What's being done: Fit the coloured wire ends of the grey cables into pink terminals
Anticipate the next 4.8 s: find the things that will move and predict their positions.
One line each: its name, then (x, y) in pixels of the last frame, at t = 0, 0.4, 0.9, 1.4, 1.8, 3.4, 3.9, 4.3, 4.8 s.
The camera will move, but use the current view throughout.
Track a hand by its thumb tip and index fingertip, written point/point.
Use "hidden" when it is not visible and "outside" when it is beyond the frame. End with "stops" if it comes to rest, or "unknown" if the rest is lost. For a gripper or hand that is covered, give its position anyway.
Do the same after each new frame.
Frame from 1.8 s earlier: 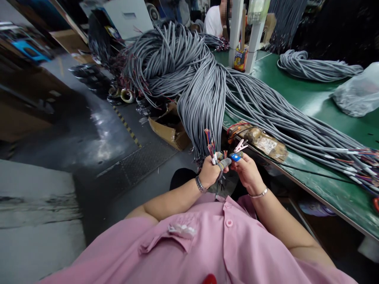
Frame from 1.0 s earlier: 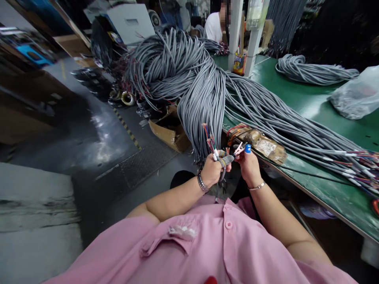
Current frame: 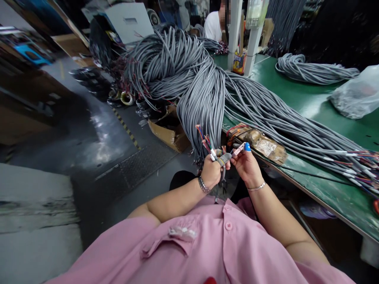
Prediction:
bunch of grey cables with coloured wire ends: (213, 153) (213, 153) (214, 155) (198, 159) (188, 160) (208, 163) (202, 166) (183, 167) (221, 177)
left hand: (230, 154)/(225, 160) (232, 153)/(226, 159) (231, 157)/(225, 162) (211, 161)/(214, 163) (202, 163)/(204, 166) unknown
right hand: (247, 145)/(240, 150) (249, 146)/(241, 151) (253, 146)/(242, 150) (250, 163)/(248, 164) (234, 168)/(234, 171) (211, 181)/(212, 167) (216, 173)/(218, 172) (233, 177)/(231, 171) (226, 176)/(225, 171)

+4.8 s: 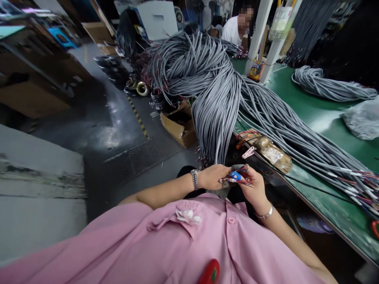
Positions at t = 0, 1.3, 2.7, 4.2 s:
bunch of grey cables with coloured wire ends: (230, 176) (222, 156) (226, 164) (224, 155)
left hand: (233, 184)/(236, 179) (238, 167)/(237, 166) (235, 174)/(229, 177) (236, 163)/(231, 169)
right hand: (235, 176)/(234, 172) (222, 178)/(222, 183) (237, 171)/(238, 170) (239, 170)/(239, 171)

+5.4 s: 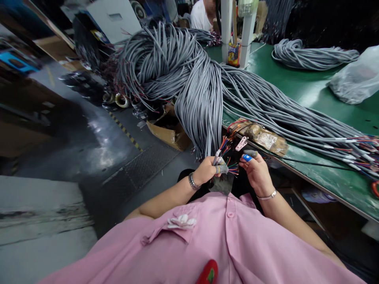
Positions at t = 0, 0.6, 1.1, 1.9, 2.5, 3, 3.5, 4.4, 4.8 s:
bunch of grey cables with coloured wire ends: (218, 157) (224, 145) (227, 145) (222, 148) (226, 147) (218, 149) stops
left hand: (229, 169)/(223, 172) (231, 157)/(230, 158) (232, 156)/(233, 158) (235, 160)/(230, 164) (238, 157)/(232, 162) (234, 158)/(230, 162) (235, 155)/(231, 160) (234, 154)/(232, 160) (233, 156)/(230, 162)
right hand: (244, 157)/(247, 154) (248, 143)/(241, 148) (249, 139)/(242, 143) (250, 142)/(243, 146) (248, 139)/(241, 143) (249, 141)/(242, 143) (247, 140)/(242, 143) (249, 140)/(241, 145) (251, 139)/(242, 143)

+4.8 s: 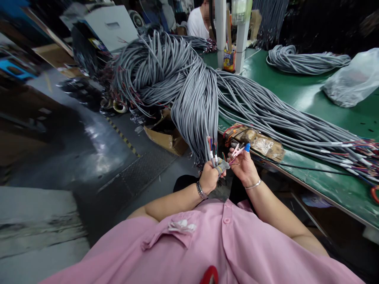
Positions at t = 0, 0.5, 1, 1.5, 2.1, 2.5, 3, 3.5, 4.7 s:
bunch of grey cables with coloured wire ends: (214, 157) (213, 165) (215, 162) (211, 159) (217, 152) (216, 154) stops
left hand: (228, 164)/(225, 170) (226, 171)/(222, 175) (229, 172)/(224, 179) (226, 168)/(221, 174) (233, 162)/(228, 167) (232, 165)/(226, 169) (231, 162)/(227, 169) stops
right hand: (246, 145)/(238, 149) (232, 167)/(230, 166) (230, 168)/(227, 166) (238, 161)/(231, 162) (244, 145)/(236, 152) (246, 145)/(237, 150) (246, 147)/(238, 152) (245, 145)/(237, 149) (243, 146)/(237, 148)

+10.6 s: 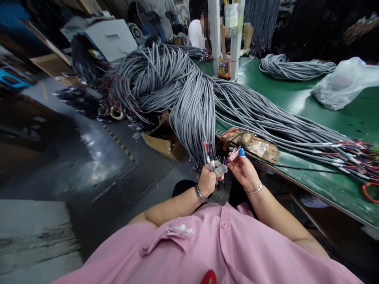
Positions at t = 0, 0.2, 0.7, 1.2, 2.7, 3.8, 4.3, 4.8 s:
right hand: (240, 151)/(234, 152) (240, 151)/(235, 152) (239, 151)/(234, 152) (242, 153)/(231, 159) (240, 149)/(232, 152) (227, 167)/(229, 170) (243, 148)/(233, 154) (240, 148)/(235, 152)

